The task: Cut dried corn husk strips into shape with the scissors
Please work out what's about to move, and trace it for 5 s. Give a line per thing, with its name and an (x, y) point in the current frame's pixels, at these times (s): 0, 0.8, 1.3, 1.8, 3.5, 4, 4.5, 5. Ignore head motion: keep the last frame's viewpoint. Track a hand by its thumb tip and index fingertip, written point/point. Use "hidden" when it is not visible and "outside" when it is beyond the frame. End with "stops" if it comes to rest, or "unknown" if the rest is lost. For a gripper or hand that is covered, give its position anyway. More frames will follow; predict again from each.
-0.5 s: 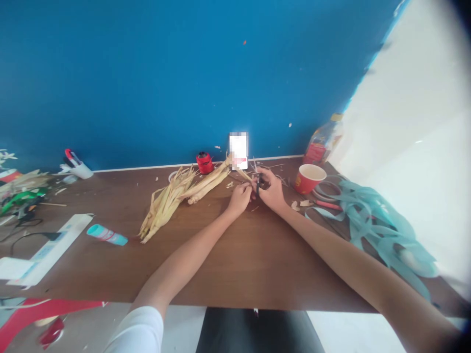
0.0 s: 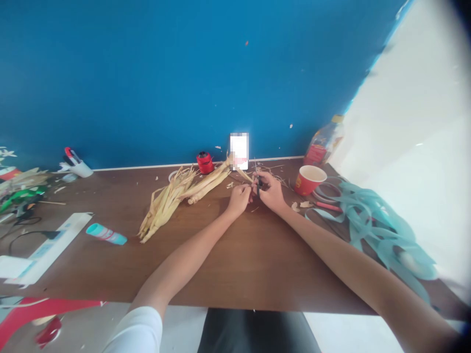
black-handled scissors: (259, 182) (259, 183) (258, 182) (258, 182) hidden (263, 181) (260, 180) (267, 176)

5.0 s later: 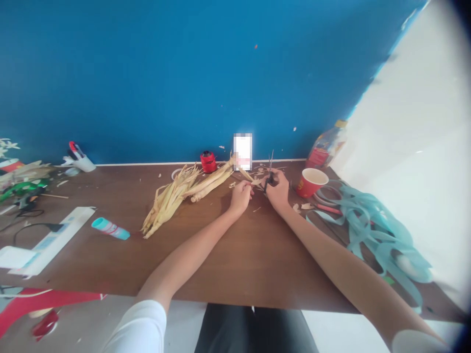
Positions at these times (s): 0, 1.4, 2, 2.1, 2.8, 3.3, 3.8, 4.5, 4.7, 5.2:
black-handled scissors: (269, 176) (263, 179) (263, 180) (262, 181) (262, 181) (261, 182) (263, 180) (264, 179) (269, 178) (268, 178)
right hand: (264, 180)/(267, 170) (258, 184)/(261, 171) (256, 186)/(259, 172) (256, 187)/(258, 172) (254, 187)/(258, 170) (256, 188)/(259, 178) (254, 186)/(259, 173) (255, 185)/(262, 169) (259, 182)/(267, 167) (259, 182)/(267, 166)

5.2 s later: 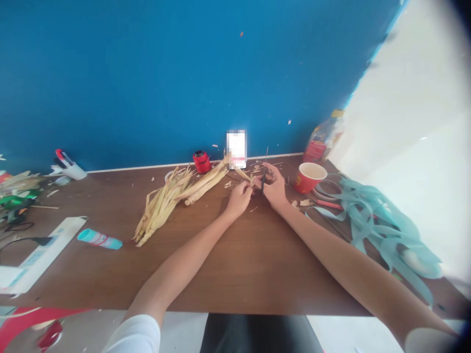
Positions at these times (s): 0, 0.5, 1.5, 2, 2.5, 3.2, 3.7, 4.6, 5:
right hand: (254, 181)/(262, 163) (252, 183)/(258, 166) (251, 185)/(255, 169) (252, 185)/(256, 169) (253, 184)/(257, 168) (253, 185)/(256, 170) stops

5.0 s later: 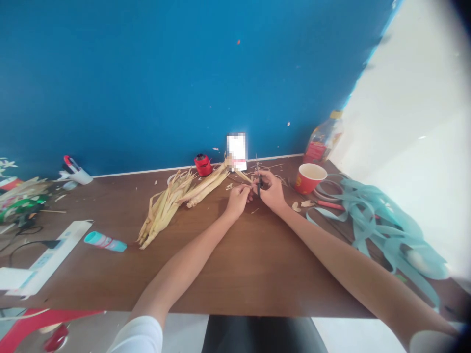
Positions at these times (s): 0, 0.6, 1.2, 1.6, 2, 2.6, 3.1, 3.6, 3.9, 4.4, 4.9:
left hand: (249, 189)/(252, 195) (248, 189)/(252, 194) (247, 189)/(249, 195) (248, 189)/(250, 195) (246, 188)/(247, 195) (249, 186)/(253, 190) (252, 185)/(250, 182) (249, 181)/(250, 182) unknown

